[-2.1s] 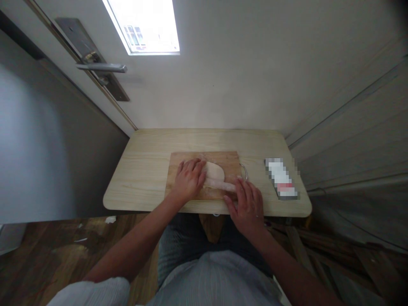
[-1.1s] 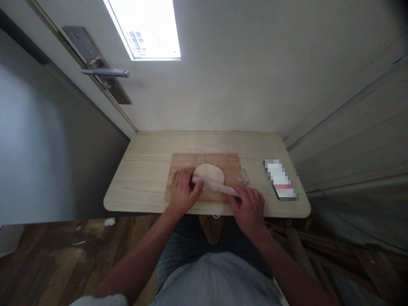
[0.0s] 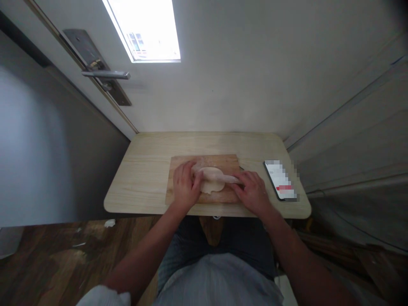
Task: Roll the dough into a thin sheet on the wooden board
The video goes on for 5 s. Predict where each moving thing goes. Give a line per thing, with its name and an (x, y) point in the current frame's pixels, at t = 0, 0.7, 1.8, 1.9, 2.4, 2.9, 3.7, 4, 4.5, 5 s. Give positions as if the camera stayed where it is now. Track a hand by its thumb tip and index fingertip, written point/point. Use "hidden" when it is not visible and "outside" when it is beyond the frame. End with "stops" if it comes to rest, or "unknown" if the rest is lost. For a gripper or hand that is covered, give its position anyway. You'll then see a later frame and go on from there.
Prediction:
wooden rolling pin: (222, 178) (226, 177) (225, 170) (225, 170) (228, 176) (227, 181) (227, 174) stops
left hand: (200, 172)/(197, 164) (219, 164)/(222, 156) (221, 156)/(221, 152) (221, 156)/(221, 151) (223, 163)/(222, 156) (223, 172)/(222, 163) (223, 160)/(224, 152) (224, 157)/(225, 150) stops
right hand: (233, 183)/(232, 178) (233, 175)/(234, 173) (233, 164)/(234, 160) (233, 163)/(234, 159) (233, 178)/(236, 169) (234, 178)/(234, 177) (234, 164)/(235, 158) (234, 162)/(235, 156) (235, 158)/(236, 152) (235, 163)/(237, 155)

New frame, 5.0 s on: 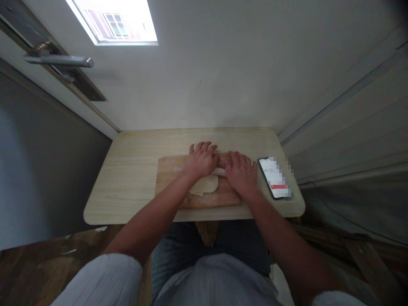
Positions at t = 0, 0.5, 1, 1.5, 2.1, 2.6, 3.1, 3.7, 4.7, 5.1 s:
wooden rolling pin: (221, 172) (221, 177) (223, 184) (223, 183) (222, 176) (222, 172) (223, 171) (222, 178) (222, 183) (220, 181)
left hand: (217, 156)/(217, 148) (216, 165)/(216, 157) (216, 178)/(214, 165) (216, 176)/(215, 164) (218, 162)/(218, 153) (218, 156)/(219, 148) (219, 154)/(219, 146) (218, 167)/(217, 160) (192, 194)/(182, 175) (194, 192)/(187, 176)
right hand: (228, 162)/(230, 153) (227, 172)/(229, 162) (227, 185)/(229, 174) (227, 184)/(228, 172) (228, 170)/(230, 160) (230, 163)/(232, 155) (230, 162)/(232, 154) (227, 177)/(230, 167) (232, 192)/(233, 184) (227, 189)/(229, 182)

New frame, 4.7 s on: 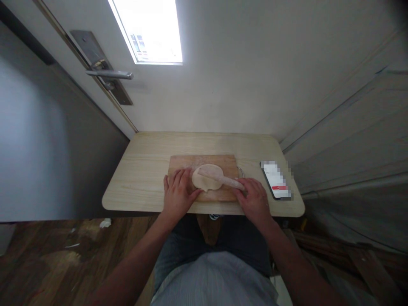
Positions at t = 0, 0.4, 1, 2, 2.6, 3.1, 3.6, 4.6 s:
wooden rolling pin: (226, 180) (225, 179) (227, 175) (221, 179) (216, 179) (214, 174) (217, 183) (220, 187)
flat round dough: (207, 178) (207, 179) (215, 179) (209, 200) stops
left hand: (199, 188)/(191, 171) (200, 186)/(195, 171) (206, 179)/(202, 166) (192, 159)/(195, 158) (200, 168)/(201, 162) (204, 164)/(203, 159) (207, 172)/(205, 166) (207, 174)/(205, 168)
right hand: (235, 188)/(236, 182) (231, 186)/(232, 181) (233, 184)/(236, 179) (229, 187)/(230, 182) (223, 180)/(225, 174) (222, 172)/(226, 165) (225, 180)/(228, 173) (228, 183)/(233, 175)

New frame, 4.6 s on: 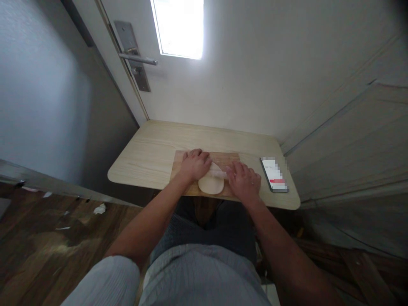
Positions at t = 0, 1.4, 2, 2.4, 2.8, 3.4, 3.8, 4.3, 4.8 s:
wooden rolling pin: (220, 174) (218, 169) (218, 167) (218, 164) (217, 165) (217, 169) (217, 174) (217, 172) (218, 170)
left hand: (209, 160)/(208, 156) (207, 149)/(205, 154) (207, 144)/(204, 148) (209, 140)/(204, 144) (210, 141)/(206, 145) (209, 151)/(208, 153) (209, 162)/(209, 156) (207, 161)/(208, 154) (210, 155)/(210, 151)
right hand: (229, 169)/(233, 164) (227, 159)/(228, 154) (228, 153)/(230, 151) (230, 148)/(231, 152) (228, 151)/(230, 153) (229, 162)/(230, 156) (227, 171)/(228, 166) (226, 167)/(230, 162) (227, 161)/(229, 156)

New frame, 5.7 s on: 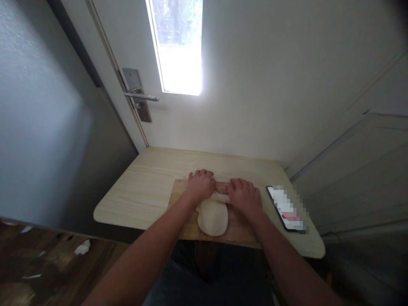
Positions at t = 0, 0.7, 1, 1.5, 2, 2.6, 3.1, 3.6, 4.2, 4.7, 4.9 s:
wooden rolling pin: (221, 198) (221, 199) (220, 202) (223, 215) (223, 211) (223, 198) (224, 194) (222, 201) (222, 217) (221, 217) (222, 212)
left hand: (213, 179)/(213, 176) (213, 182)/(213, 177) (214, 187)/(213, 181) (213, 202)/(213, 190) (214, 196)/(214, 186) (219, 178)/(219, 172) (217, 173)/(216, 172) (217, 184)/(216, 179) (211, 210)/(210, 193) (212, 209)/(210, 193) (214, 201)/(211, 190)
right hand: (231, 186)/(232, 181) (232, 190)/(234, 183) (231, 197)/(234, 190) (231, 218)/(235, 205) (230, 211)/(234, 202) (231, 190)/(236, 181) (232, 185)/(236, 177) (230, 198)/(235, 190) (226, 233)/(235, 213) (226, 229)/(232, 211) (225, 217)/(232, 203)

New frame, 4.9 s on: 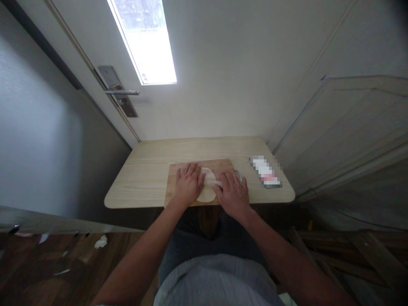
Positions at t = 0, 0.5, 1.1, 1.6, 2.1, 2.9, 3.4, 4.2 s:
wooden rolling pin: (212, 183) (212, 188) (209, 186) (208, 180) (208, 174) (232, 183) (221, 202) (220, 202)
flat round dough: (206, 188) (206, 188) (206, 188) (206, 188) (206, 188) (201, 185) (192, 180) (199, 186)
left hand: (203, 175)/(201, 168) (202, 183)/(199, 172) (199, 184)/(196, 174) (200, 174)/(198, 167) (200, 167)/(201, 163) (199, 173)/(190, 175) (194, 169)/(192, 171) (191, 187)/(191, 174)
right hand: (214, 186)/(220, 175) (213, 198)/(220, 181) (213, 190)/(218, 177) (212, 177)/(216, 169) (212, 174)/(214, 169) (230, 182)/(233, 183) (215, 199)/(216, 205) (215, 199)/(217, 204)

